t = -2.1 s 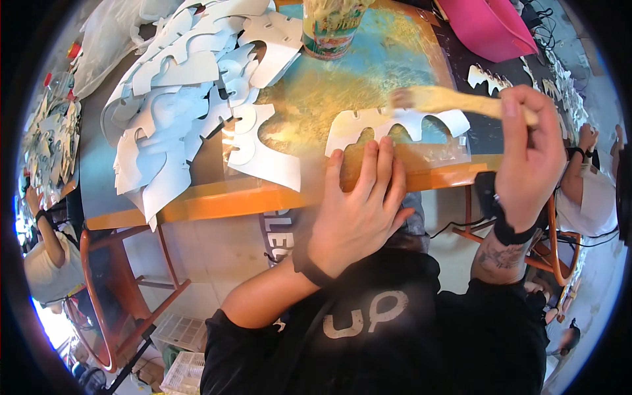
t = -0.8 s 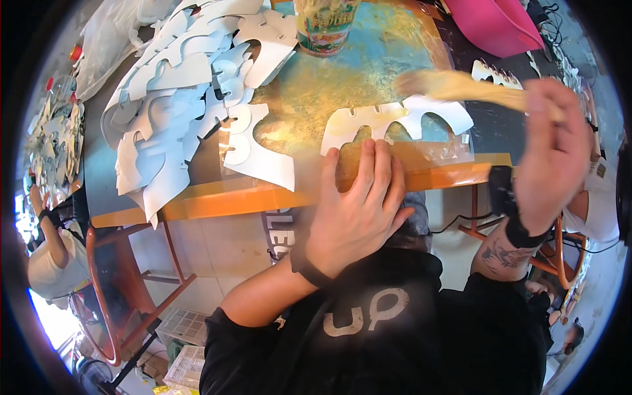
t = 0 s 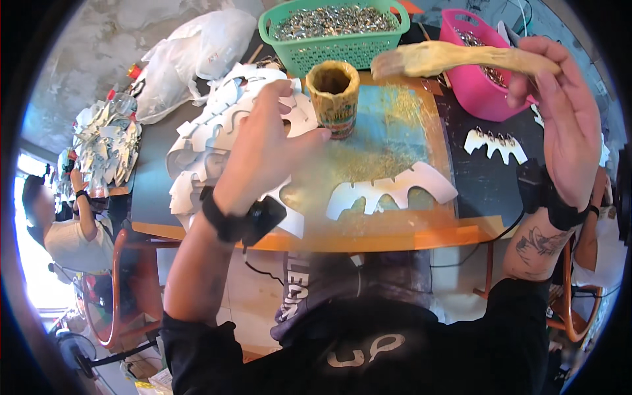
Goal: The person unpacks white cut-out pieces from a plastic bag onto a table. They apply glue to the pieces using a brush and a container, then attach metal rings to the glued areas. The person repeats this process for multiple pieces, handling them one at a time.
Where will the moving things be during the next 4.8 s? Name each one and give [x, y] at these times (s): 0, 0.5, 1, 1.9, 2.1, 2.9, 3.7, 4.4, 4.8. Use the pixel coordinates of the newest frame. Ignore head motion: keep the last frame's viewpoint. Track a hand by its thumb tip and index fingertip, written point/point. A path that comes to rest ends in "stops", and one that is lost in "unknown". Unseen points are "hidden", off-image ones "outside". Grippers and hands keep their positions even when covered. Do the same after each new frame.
wooden glue brush: [464, 55] [454, 54] [361, 98] [364, 88] [477, 71] [538, 32] [430, 165] [429, 171] [433, 176]
glue-crusted cup: [334, 101] [328, 96] [332, 107] [331, 98] [312, 83] [339, 106] stops
left hand: [328, 137]/[294, 87] [338, 126]/[314, 80] [331, 123]/[305, 69] [328, 120]/[297, 71] [310, 110]/[277, 70] [351, 136]/[329, 89] [427, 265]/[423, 221] [428, 260]/[423, 217] [426, 260]/[423, 217]
right hand: [545, 73]/[514, 44] [509, 57]/[485, 31] [380, 124]/[371, 90] [380, 114]/[371, 79] [536, 118]/[525, 63] unknown

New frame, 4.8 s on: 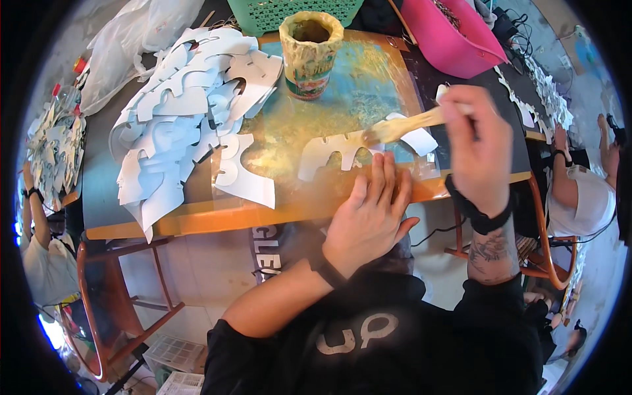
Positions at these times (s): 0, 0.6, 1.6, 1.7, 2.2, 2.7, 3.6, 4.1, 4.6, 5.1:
wooden glue brush: [417, 121] [456, 102] [522, 114] [556, 114] [526, 109] [473, 183] [464, 172] [474, 173] [454, 163] [482, 171]
glue-crusted cup: [310, 57] [310, 57] [310, 57] [310, 57] [310, 54] [328, 109] [307, 106] [311, 97] [320, 104] [268, 60]
left hand: [410, 217]/[402, 172] [407, 217]/[401, 174] [323, 144]/[318, 112] [296, 99]/[274, 61] [312, 94]/[285, 48] [307, 123]/[304, 63] [285, 120]/[281, 69] [285, 112]/[284, 59] [287, 115]/[288, 66] [283, 105]/[249, 55]
right hand: [455, 103]/[451, 98] [476, 93]/[474, 90] [549, 156]/[543, 139] [567, 168]/[565, 152] [552, 182]/[549, 150] [485, 236]/[503, 202] [484, 214]/[493, 186] [482, 215]/[499, 186] [456, 204]/[474, 173] [530, 213]/[516, 187]

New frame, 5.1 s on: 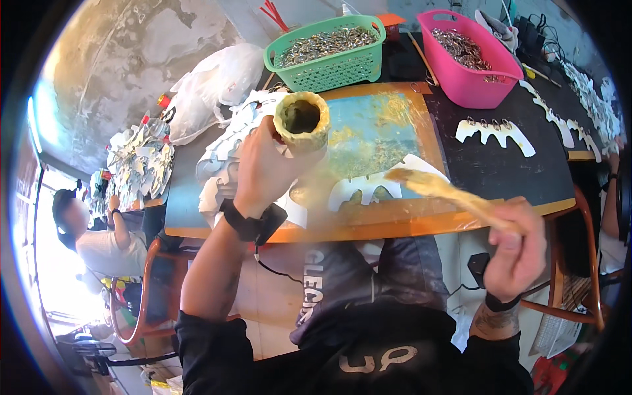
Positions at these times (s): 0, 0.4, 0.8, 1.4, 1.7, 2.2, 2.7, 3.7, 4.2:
wooden glue brush: [456, 196] [523, 156] [481, 152] [478, 150] [466, 157] [451, 155] [482, 162] [536, 190] [519, 177]
glue-crusted cup: [300, 123] [325, 110] stops
left hand: [315, 155]/[290, 119] [341, 135]/[321, 105] [338, 165]/[302, 122] [452, 239]/[441, 197] [454, 239]/[442, 198] [453, 237]/[441, 200] [453, 243]/[442, 203] [495, 285]/[524, 266] [370, 306]/[367, 304]
right hand: [513, 234]/[503, 209] [569, 195]/[561, 170] [522, 150]/[512, 144] [505, 142]/[501, 139] [491, 146]/[488, 145] [475, 153]/[473, 149] [516, 159]/[510, 154] [564, 206]/[565, 182] [552, 196]/[546, 176]

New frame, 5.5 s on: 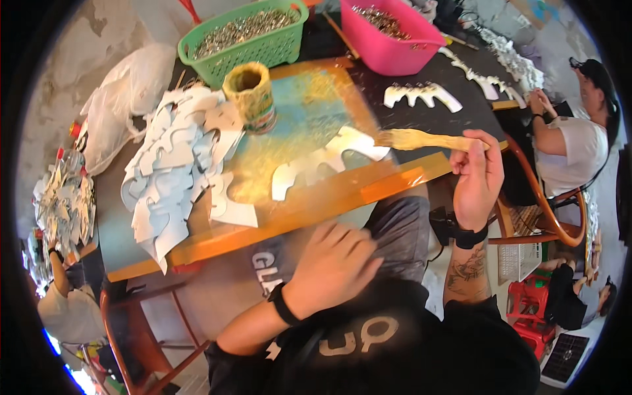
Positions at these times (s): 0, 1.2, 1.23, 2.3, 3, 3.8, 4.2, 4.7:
wooden glue brush: [434, 140] [358, 142] [358, 136] [332, 138] [315, 147] [344, 134] [352, 130] [408, 93]
left hand: [372, 260]/[368, 245] [375, 219]/[363, 181] [373, 219]/[363, 182] [352, 230]/[331, 192] [361, 232]/[332, 193] [362, 240]/[332, 198] [357, 242]/[330, 199] [349, 244]/[331, 202]
right hand: [481, 141]/[471, 133] [395, 126]/[385, 119] [395, 123]/[384, 116] [355, 129]/[352, 119] [331, 139]/[328, 129] [372, 114]/[369, 109] [375, 117]/[374, 112] [453, 86]/[442, 77]

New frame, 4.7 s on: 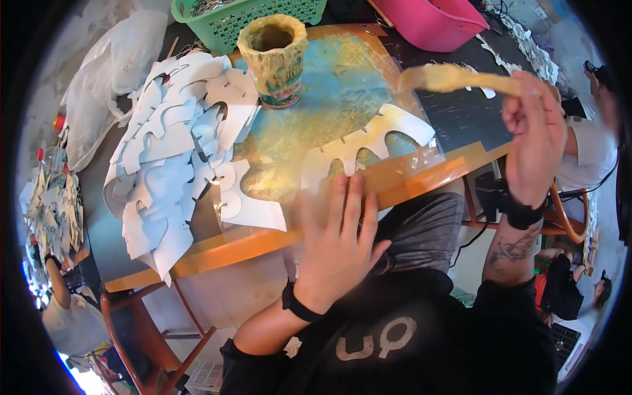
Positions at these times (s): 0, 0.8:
wooden glue brush: [469, 79] [306, 19]
left hand: [383, 241]/[367, 194] [345, 279]/[353, 265]
right hand: [522, 84]/[507, 71] outside

